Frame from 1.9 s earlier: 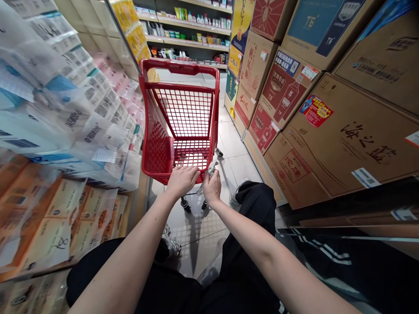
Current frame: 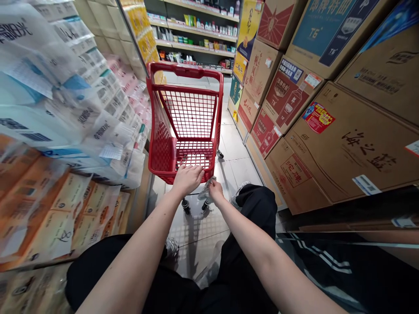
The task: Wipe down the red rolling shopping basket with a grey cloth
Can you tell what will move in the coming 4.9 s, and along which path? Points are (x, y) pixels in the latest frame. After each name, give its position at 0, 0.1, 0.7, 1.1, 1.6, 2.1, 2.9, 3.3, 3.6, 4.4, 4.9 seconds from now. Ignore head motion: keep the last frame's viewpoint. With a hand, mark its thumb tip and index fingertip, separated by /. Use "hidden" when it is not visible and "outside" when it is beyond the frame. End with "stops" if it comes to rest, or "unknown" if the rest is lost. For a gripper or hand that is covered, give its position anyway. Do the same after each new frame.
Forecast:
grey cloth: (208, 186) (208, 182) (213, 157) (216, 152) (220, 165) (208, 169) (208, 167) (218, 163) (202, 170) (209, 170) (223, 166)
left hand: (204, 171)/(202, 174) (204, 171)/(201, 173) (205, 173)/(206, 168) (181, 175)/(180, 174) (185, 173)/(182, 174) (189, 172)/(187, 174) (191, 174)/(189, 174) (196, 174)/(195, 171) (194, 176)/(197, 172) (195, 180)/(198, 172) (200, 181)/(202, 172)

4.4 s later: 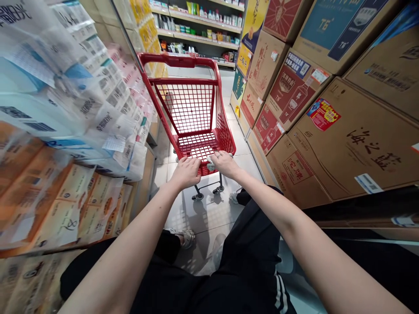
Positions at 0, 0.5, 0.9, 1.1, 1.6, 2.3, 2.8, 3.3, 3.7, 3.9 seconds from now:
grey cloth: (211, 165) (225, 161) (225, 160) (230, 165) (220, 171) (220, 172) (222, 176) (222, 172) (225, 166) (225, 167)
left hand: (198, 174)/(200, 167) (202, 175)/(205, 167) (201, 173)/(199, 171) (203, 169)/(199, 170) (205, 167)/(202, 168) (205, 168)/(204, 168) (204, 166)/(203, 168) stops
right hand: (214, 160)/(213, 159) (226, 158)/(226, 154) (227, 164)/(223, 157) (231, 170)/(231, 162) (220, 172)/(218, 166) (220, 174)/(218, 170) (225, 175)/(226, 171) (222, 174)/(220, 169) (226, 168)/(224, 162) (224, 170)/(221, 166)

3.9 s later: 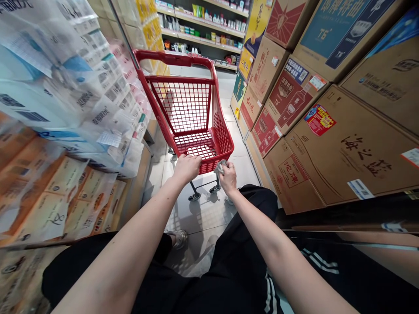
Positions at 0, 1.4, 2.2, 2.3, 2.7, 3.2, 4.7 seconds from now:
grey cloth: (221, 167) (211, 169) (217, 163) (215, 158) (217, 156) (207, 163) (222, 158)
left hand: (200, 163)/(201, 164) (202, 166)/(203, 162) (198, 166)/(204, 154) (199, 166)/(204, 154) (196, 163)/(194, 163) (199, 164)/(201, 165) (206, 161)/(205, 163)
right hand: (220, 170)/(218, 166) (209, 173)/(206, 167) (218, 165)/(218, 155) (216, 158)/(218, 149) (217, 152)/(218, 152) (211, 163)/(207, 156) (221, 157)/(223, 155)

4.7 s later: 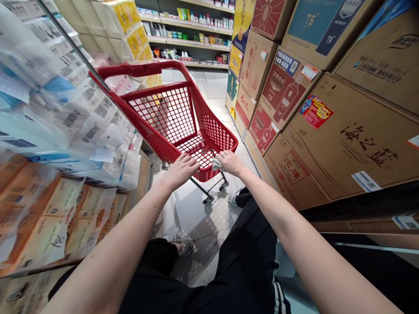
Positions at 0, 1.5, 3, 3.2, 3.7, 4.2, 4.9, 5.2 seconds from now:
red rolling shopping basket: (172, 124) (172, 130) (169, 137) (164, 139) (156, 143) stops
grey cloth: (217, 163) (234, 161) (238, 161) (237, 161) (208, 159) (224, 157) (235, 156) (216, 156)
left hand: (199, 169)/(199, 170) (206, 163)/(203, 162) (182, 154)/(179, 155) (184, 158)/(182, 159) (187, 161)/(181, 163) (178, 159)/(166, 163) (182, 159)/(170, 162) (184, 158)/(172, 161)
right hand: (215, 163)/(217, 159) (235, 162)/(230, 158) (236, 161)/(237, 158) (235, 160)/(237, 158) (212, 156)/(213, 156) (222, 155)/(226, 154) (234, 153)/(237, 150) (214, 155)/(220, 153)

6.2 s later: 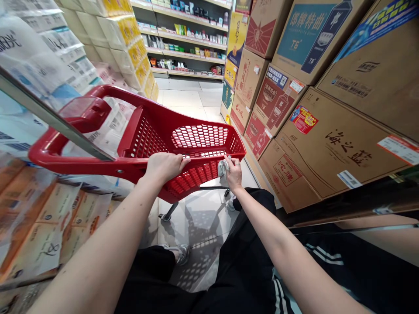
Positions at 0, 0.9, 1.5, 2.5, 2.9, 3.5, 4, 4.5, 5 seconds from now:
grey cloth: (223, 168) (216, 168) (219, 170) (218, 167) (224, 168) (227, 169) (224, 161) (201, 162) (224, 159)
left hand: (190, 161)/(178, 164) (192, 159)/(179, 163) (191, 159)/(178, 163) (189, 159)/(176, 162) (186, 159)/(174, 163) (185, 159)/(172, 163) stops
right hand: (228, 166)/(225, 157) (216, 172)/(212, 168) (222, 169)/(222, 162) (219, 166)/(217, 161) (226, 166)/(224, 160) (232, 164)/(230, 161) (229, 157)/(227, 151) (203, 160)/(197, 154) (224, 156)/(222, 154)

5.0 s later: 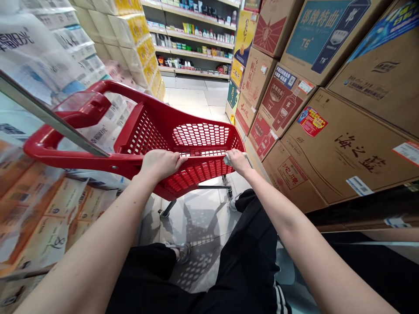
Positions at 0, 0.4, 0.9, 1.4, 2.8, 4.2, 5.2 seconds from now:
red rolling shopping basket: (162, 143) (163, 144) (168, 145) (172, 144) (173, 141) stops
grey cloth: (228, 160) (211, 162) (197, 160) (222, 157) (221, 152) (216, 158) (189, 175)
left hand: (186, 158)/(174, 161) (173, 163)/(165, 160) (174, 159)/(164, 160) (174, 156)/(168, 158) (155, 152)/(144, 135) (159, 148)/(146, 133) (159, 146)/(144, 131)
right hand: (228, 156)/(225, 154) (208, 158)/(206, 156) (193, 156)/(193, 156) (221, 153)/(220, 151) (221, 150)/(221, 147) (219, 156)/(221, 150) (190, 175)/(184, 170)

